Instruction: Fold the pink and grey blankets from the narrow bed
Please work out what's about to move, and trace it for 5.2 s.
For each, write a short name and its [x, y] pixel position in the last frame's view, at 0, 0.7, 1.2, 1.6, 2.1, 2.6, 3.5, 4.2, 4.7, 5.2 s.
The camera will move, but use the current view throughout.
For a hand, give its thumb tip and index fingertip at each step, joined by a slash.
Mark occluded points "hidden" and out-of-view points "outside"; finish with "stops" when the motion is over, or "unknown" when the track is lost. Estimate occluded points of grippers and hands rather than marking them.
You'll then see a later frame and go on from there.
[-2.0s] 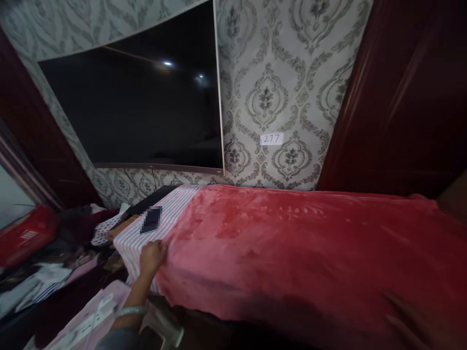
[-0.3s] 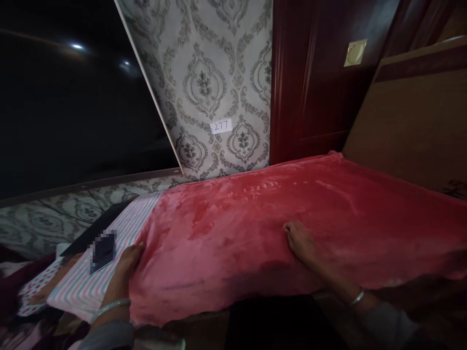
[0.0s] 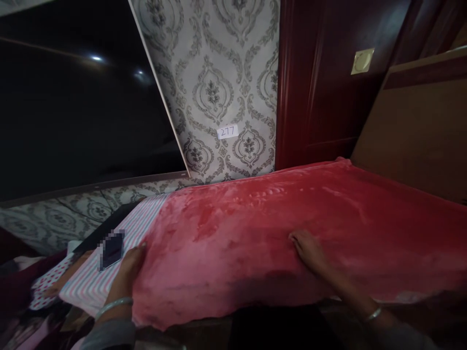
pink fleece blanket: [296, 233] [289, 235] [292, 234] [293, 231] [295, 231] [291, 235] [283, 217] [276, 206] [264, 231] [252, 223]
right hand: [295, 237]/[290, 241] [294, 234]/[296, 238] [299, 241]/[301, 245] [289, 243]/[288, 240] [273, 246]/[267, 230] [258, 243]/[255, 219] [292, 139]/[292, 138] [296, 102]/[312, 115] [246, 189]/[249, 191] [248, 194]/[248, 195]

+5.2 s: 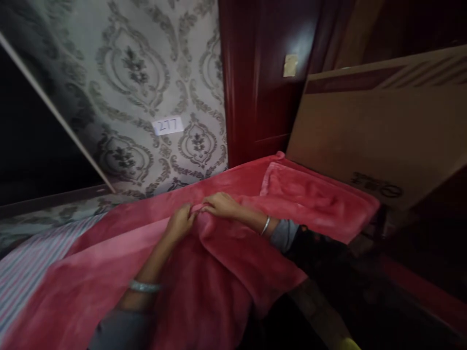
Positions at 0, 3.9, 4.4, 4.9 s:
pink fleece blanket: [212, 243] [230, 209] [239, 204] [234, 207]
right hand: [203, 208]/[202, 208] [318, 174]/[317, 176] [330, 191]/[334, 192] [327, 180]/[328, 181]

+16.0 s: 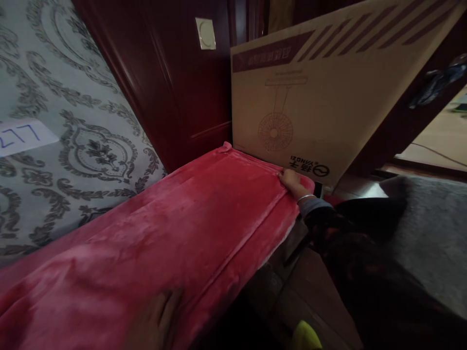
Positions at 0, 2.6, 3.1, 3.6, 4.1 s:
pink fleece blanket: [153, 248] [191, 225] [195, 222] [180, 225] [168, 229]
left hand: [159, 324]/[177, 297] [135, 204]/[130, 208] [148, 205]/[145, 209] [157, 197]/[154, 197] [224, 244]/[226, 226]
right hand: [278, 173]/[279, 175] [245, 154]/[245, 153] unknown

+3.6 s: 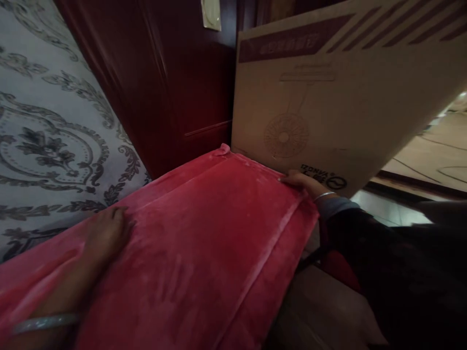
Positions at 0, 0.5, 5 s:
pink fleece blanket: [168, 253] [150, 263] outside
left hand: [136, 215]/[131, 213] [231, 285]/[232, 255] unknown

